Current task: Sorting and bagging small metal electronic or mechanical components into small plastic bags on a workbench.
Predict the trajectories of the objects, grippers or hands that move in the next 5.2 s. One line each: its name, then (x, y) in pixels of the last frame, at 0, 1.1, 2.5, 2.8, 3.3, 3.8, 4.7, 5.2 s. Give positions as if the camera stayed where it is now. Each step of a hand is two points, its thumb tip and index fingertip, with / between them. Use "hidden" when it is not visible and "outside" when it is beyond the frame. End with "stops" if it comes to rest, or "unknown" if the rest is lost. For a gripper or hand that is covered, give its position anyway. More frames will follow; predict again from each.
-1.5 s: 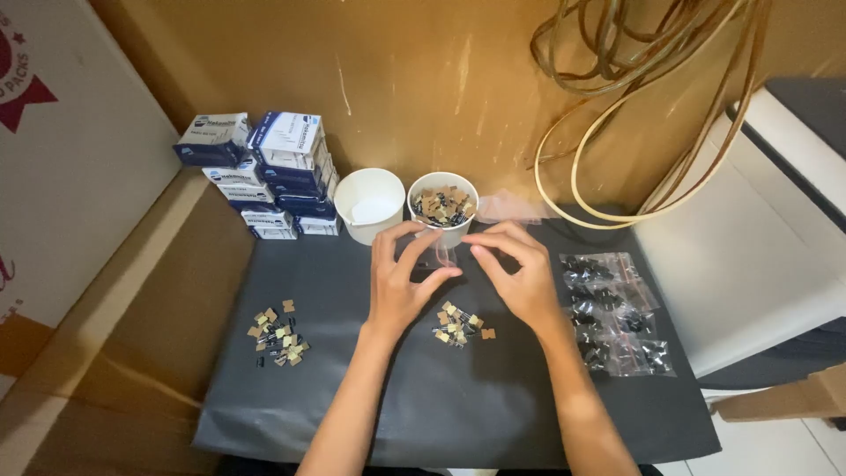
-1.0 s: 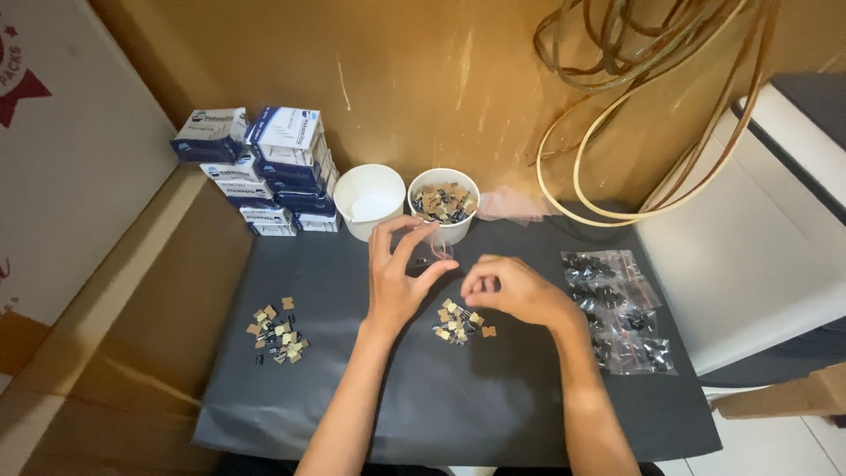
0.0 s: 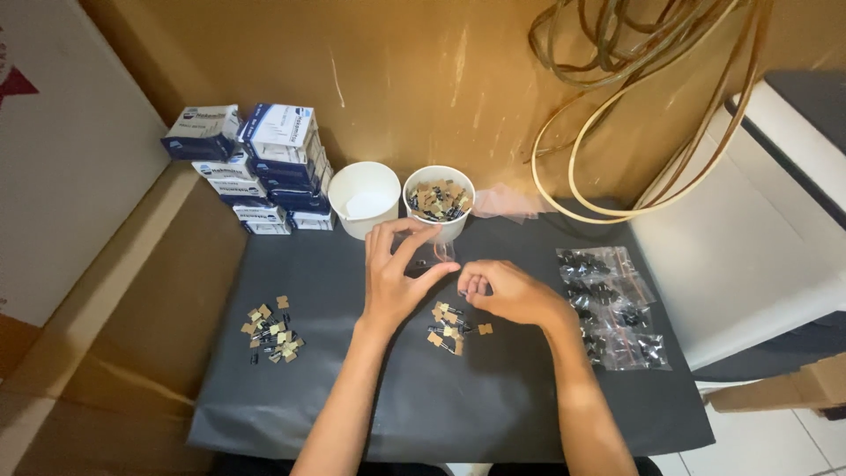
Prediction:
gold circuit board with capacitors: (443, 307) (443, 307) (443, 307) (443, 307) (443, 307) (445, 296) (450, 244) (444, 254)
right hand: (472, 299)/(464, 298) (465, 246)/(456, 223) (454, 255)/(441, 261) (445, 262)/(433, 262) (466, 274)/(472, 269) (462, 298)/(460, 295) (468, 242)/(467, 241) (453, 250)/(449, 248)

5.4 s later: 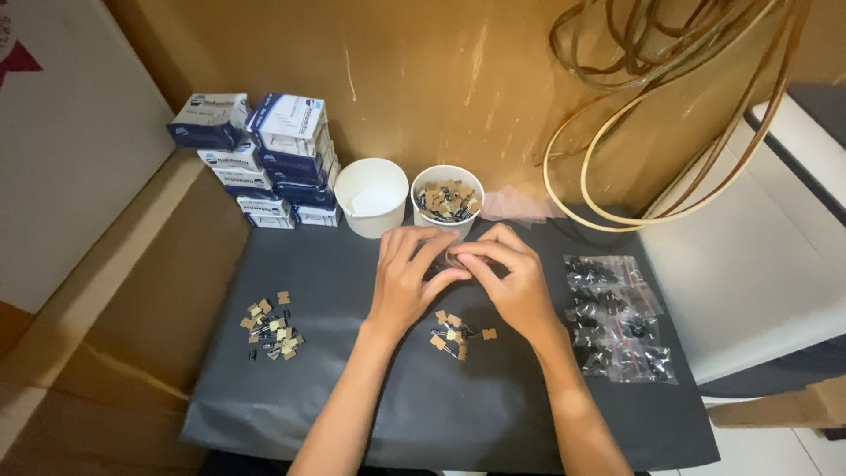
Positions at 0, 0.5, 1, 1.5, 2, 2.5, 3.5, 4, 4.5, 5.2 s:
tan circuit board with capacitors: (453, 320) (453, 320) (453, 320) (453, 320) (453, 320) (452, 325) (480, 236) (454, 251) hidden hidden
right hand: (462, 255)/(451, 251) (468, 254)/(449, 263) (466, 257)/(446, 260) (494, 247)/(478, 237) (474, 331)/(472, 323) (473, 322)/(475, 323) (499, 244)/(499, 238) (472, 250)/(470, 245) (458, 255)/(461, 249) (461, 255)/(450, 263)

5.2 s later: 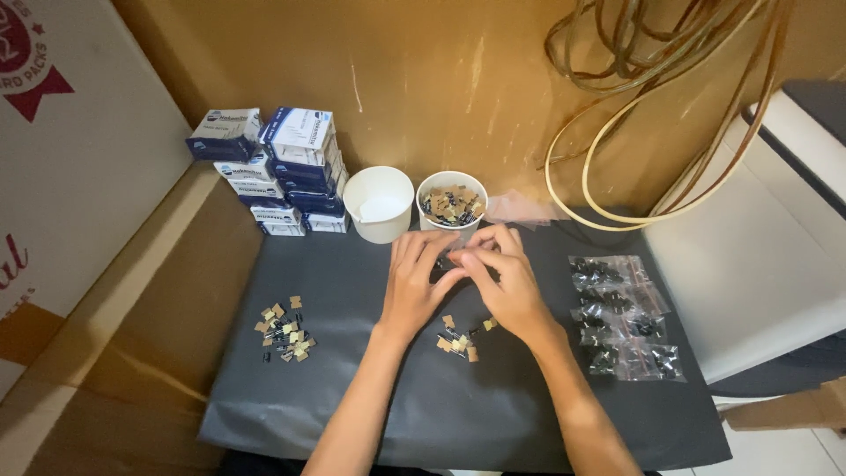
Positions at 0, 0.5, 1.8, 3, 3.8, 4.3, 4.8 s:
small clear zip bag: (448, 259) (447, 256) (459, 237) (459, 245) (444, 256) (444, 253) (430, 250)
left hand: (471, 268)/(459, 235) (469, 267)/(455, 234) (441, 235)/(450, 242) (442, 237)/(450, 243) (466, 263)/(463, 231) (467, 261)/(461, 226) (461, 258)/(443, 218)
right hand: (464, 256)/(454, 265) (467, 255)/(450, 255) (478, 245)/(478, 233) (473, 249)/(464, 242) (452, 267)/(441, 254) (454, 263)/(444, 252) (484, 314)/(476, 302)

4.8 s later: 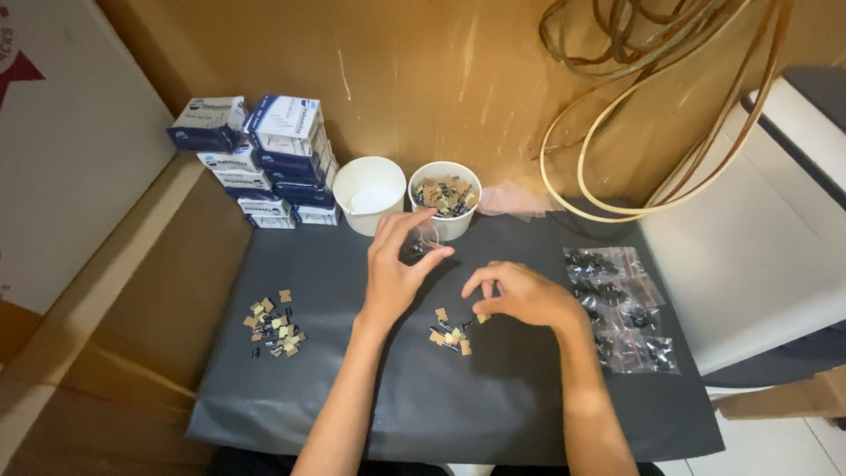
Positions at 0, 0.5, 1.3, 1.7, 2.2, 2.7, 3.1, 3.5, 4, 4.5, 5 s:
small clear zip bag: (422, 243) (437, 246) stops
tan and gold circuit board with capacitors: (482, 317) (477, 292) (465, 241) (445, 249) hidden hidden hidden hidden hidden hidden hidden
left hand: (454, 251)/(435, 210) (460, 261)/(445, 217) (465, 264)/(451, 222) (465, 266)/(455, 226) stops
right hand: (478, 308)/(469, 295) (471, 302)/(467, 297) (486, 233)/(484, 230) (457, 246)/(457, 243) (455, 252)/(457, 242) (454, 256)/(452, 247) (463, 243)/(453, 254) (459, 246)/(455, 269) (460, 248)/(449, 264) (455, 252)/(443, 256) (454, 253)/(442, 260)

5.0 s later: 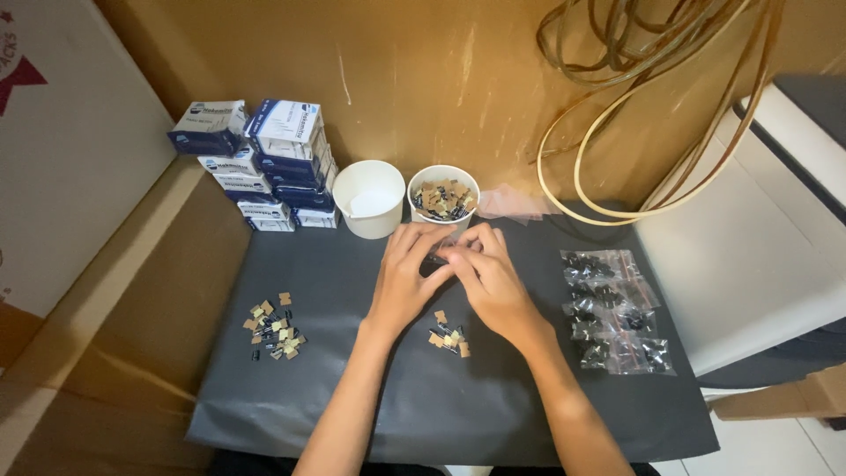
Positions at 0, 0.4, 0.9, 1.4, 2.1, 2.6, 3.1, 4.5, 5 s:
tan circuit board with capacitors: (463, 349) (463, 349) (463, 349) (459, 343) (471, 231) (448, 237) (445, 246) hidden hidden
left hand: (460, 265)/(455, 230) (458, 260)/(442, 221) (459, 257)/(439, 219) (460, 258)/(443, 220) (462, 262)/(448, 221) (463, 262)/(450, 221) (462, 261)/(447, 222) (463, 266)/(453, 230) (460, 264)/(451, 228)
right hand: (452, 255)/(440, 263) (483, 233)/(479, 236) (468, 337)/(459, 314) (460, 339)/(456, 321) (483, 232)/(497, 226) (464, 242)/(474, 239) (455, 246)/(463, 246) (466, 245)/(456, 262) (460, 251)/(445, 264)

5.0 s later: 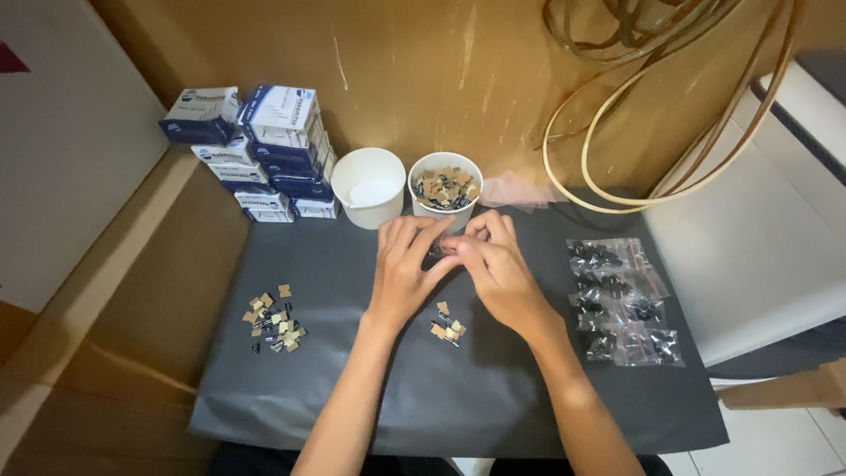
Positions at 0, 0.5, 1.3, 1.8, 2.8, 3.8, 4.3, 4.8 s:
tan and gold circuit board with capacitors: (456, 327) (456, 327) (456, 327) (456, 327) (458, 314) (446, 245) (447, 246) hidden
right hand: (462, 242)/(446, 256) (464, 242)/(445, 254) (462, 245)/(438, 239) (482, 235)/(451, 235) (454, 306)/(447, 297) (459, 239)/(458, 234) (457, 245)/(456, 242) (451, 246)/(446, 241)

